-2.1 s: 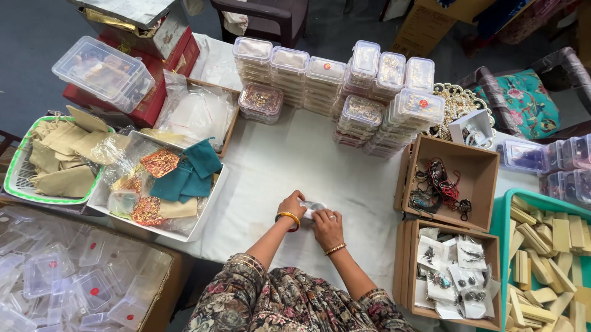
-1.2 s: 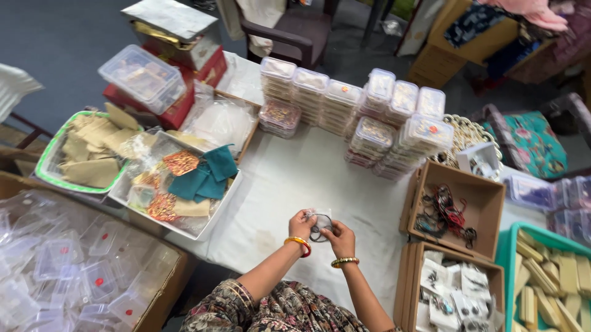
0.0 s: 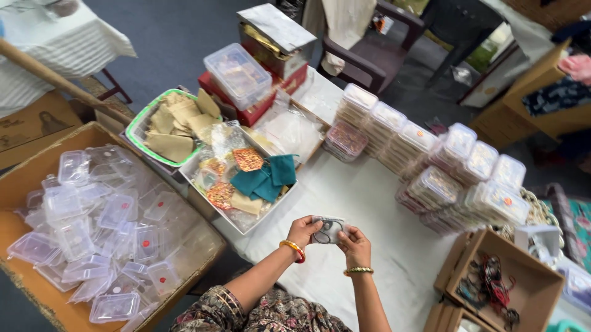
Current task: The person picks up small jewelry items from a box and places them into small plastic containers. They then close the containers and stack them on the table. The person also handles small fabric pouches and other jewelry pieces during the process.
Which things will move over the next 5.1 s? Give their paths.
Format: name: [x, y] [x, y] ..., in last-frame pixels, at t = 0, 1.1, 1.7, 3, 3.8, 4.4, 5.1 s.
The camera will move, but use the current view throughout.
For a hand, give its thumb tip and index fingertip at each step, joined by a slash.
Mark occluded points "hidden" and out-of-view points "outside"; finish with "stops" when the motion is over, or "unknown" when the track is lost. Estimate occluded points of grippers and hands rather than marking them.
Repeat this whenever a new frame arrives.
black cord necklace in clear bag: [327, 231] [337, 218] [317, 207] [350, 245] [344, 274] [345, 252] [347, 260]
small clear plastic container with red sticker: hidden hidden hidden [311, 200] [344, 240] [331, 216] [331, 216]
left hand: [321, 222]/[324, 220] [185, 170]/[184, 166] [183, 207]/[167, 193] [323, 218]/[302, 197] [329, 234]/[349, 225] [281, 198]/[287, 193] [217, 187]/[219, 177]
right hand: [341, 233]/[344, 227] [344, 214]/[340, 213] [322, 202]/[319, 201] [356, 243]/[354, 239] [348, 271]/[346, 268] [349, 250]/[346, 246] [351, 257]/[349, 253]

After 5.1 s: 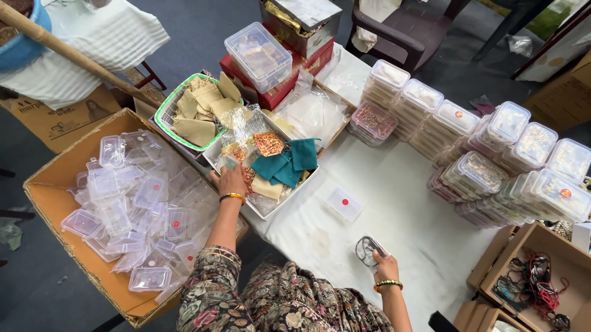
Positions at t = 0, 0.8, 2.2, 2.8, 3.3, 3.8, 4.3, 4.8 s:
black cord necklace in clear bag: [370, 252] [373, 255] [401, 291] [386, 274] hidden hidden hidden hidden
red and gold patterned fabric pouch: [246, 177] [245, 172] [372, 224] [380, 233] [379, 236] [378, 233] [381, 237] [398, 241]
left hand: [238, 177]/[239, 168] [235, 164]/[235, 165] [375, 250]/[377, 248] [383, 260]/[384, 258] [374, 267]/[382, 256] [356, 275]/[371, 260] [363, 256]/[378, 252] [395, 240]/[398, 229]
right hand: [374, 249]/[373, 245] [377, 253]/[376, 248] [406, 292]/[405, 288] [391, 273]/[394, 268] [387, 266]/[388, 259] [390, 254]/[400, 251] [396, 279]/[405, 252] [415, 252]/[416, 246]

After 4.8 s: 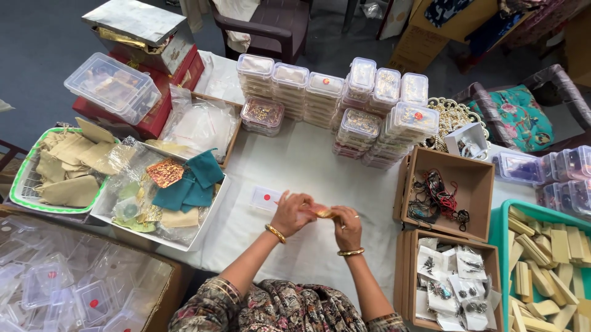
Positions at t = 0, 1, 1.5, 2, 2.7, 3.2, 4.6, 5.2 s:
small clear plastic container with red sticker: [266, 198] [266, 198] [266, 198] [266, 198] [266, 198] [266, 198] [271, 201] [300, 219]
red and gold patterned fabric pouch: [317, 211] [326, 216] [320, 238] [320, 236] [327, 234] [325, 236] [307, 251] [310, 241]
left hand: [313, 212]/[312, 201] [311, 206]/[311, 207] [297, 250]/[304, 241] [301, 230]/[299, 228] [306, 239]/[318, 217] [318, 241]/[324, 224] [264, 211]/[275, 180] [293, 229]/[296, 206]
right hand: [334, 214]/[333, 209] [339, 216]/[340, 215] [337, 258]/[335, 251] [339, 244]/[346, 246] [347, 224]/[348, 216] [339, 229]/[337, 225] [312, 248]/[311, 246] [314, 233]/[312, 230]

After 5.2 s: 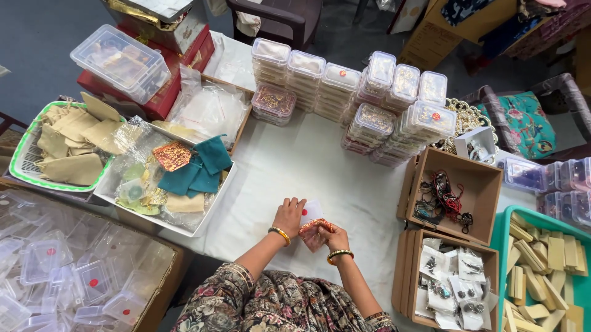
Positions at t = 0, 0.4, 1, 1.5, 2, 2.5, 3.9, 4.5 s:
red and gold patterned fabric pouch: [315, 234] [313, 237] [311, 236] [316, 244] [316, 225] [336, 222] [341, 229] [320, 237]
left hand: [299, 222]/[303, 199] [298, 218]/[304, 202] [298, 219]/[304, 201] [304, 231]/[309, 206] [297, 225]/[284, 222] [297, 227]/[284, 216] [299, 243]/[297, 235] [296, 231]/[303, 199]
right hand: [320, 227]/[317, 224] [317, 229]/[314, 226] [317, 229]/[315, 225] [320, 238]/[320, 233] [322, 218]/[321, 215] [341, 219]/[338, 216] [346, 226]/[344, 221] [326, 228]/[322, 226]

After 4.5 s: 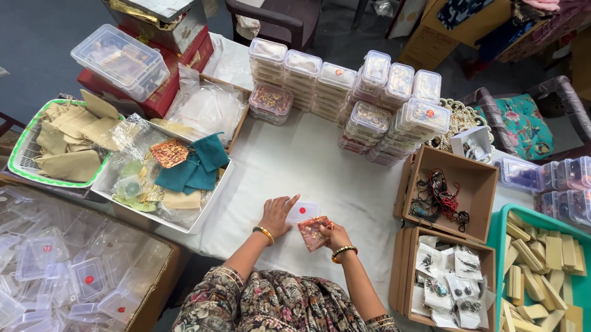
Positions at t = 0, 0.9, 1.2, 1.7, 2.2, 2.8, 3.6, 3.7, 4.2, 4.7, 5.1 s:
red and gold patterned fabric pouch: [315, 232] [314, 223] [314, 226] [316, 211] [309, 224] [299, 210] stops
left hand: [291, 227]/[298, 194] [289, 227]/[290, 198] [290, 227]/[290, 198] [298, 230]/[293, 198] [294, 196]/[290, 197] [286, 190]/[280, 184] [296, 204]/[291, 205] [295, 205]/[290, 206] [293, 215]/[293, 207] [293, 217]/[297, 212] [298, 236]/[299, 215]
right hand: [321, 224]/[318, 222] [320, 217]/[317, 212] [321, 219]/[318, 217] [322, 206]/[318, 203] [315, 220]/[314, 216] [304, 207]/[305, 203] [307, 211]/[310, 216] [307, 213]/[312, 213] [308, 217]/[309, 211] [306, 233]/[306, 216] [300, 238]/[303, 217]

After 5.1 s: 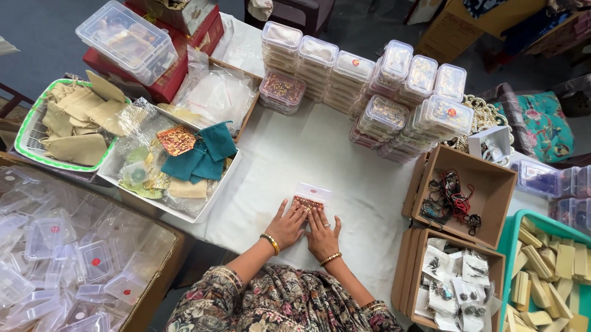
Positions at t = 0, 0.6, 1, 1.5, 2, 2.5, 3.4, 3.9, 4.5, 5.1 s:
small clear plastic container with red sticker: [309, 201] [308, 211] [307, 211] [309, 209] [375, 116] [384, 102] [398, 103] stops
red and gold patterned fabric pouch: [307, 207] [307, 214] [307, 212] [309, 210] [375, 117] [384, 103] [398, 104] stops
left hand: [304, 230]/[306, 210] [292, 224]/[302, 218] [297, 220]/[306, 195] [304, 221]/[299, 190] [364, 118]/[353, 107] [372, 109]/[362, 95] [268, 236]/[271, 223] [174, 165]/[175, 160] [148, 170]/[151, 163] [146, 149]/[148, 150]
right hand: [306, 232]/[310, 212] [317, 219]/[317, 210] [313, 226]/[317, 219] [316, 226]/[330, 205] [371, 188]/[396, 172] [368, 230]/[383, 217] [322, 233]/[329, 210] [324, 228]/[328, 202] [322, 227]/[332, 199] [317, 229]/[327, 200]

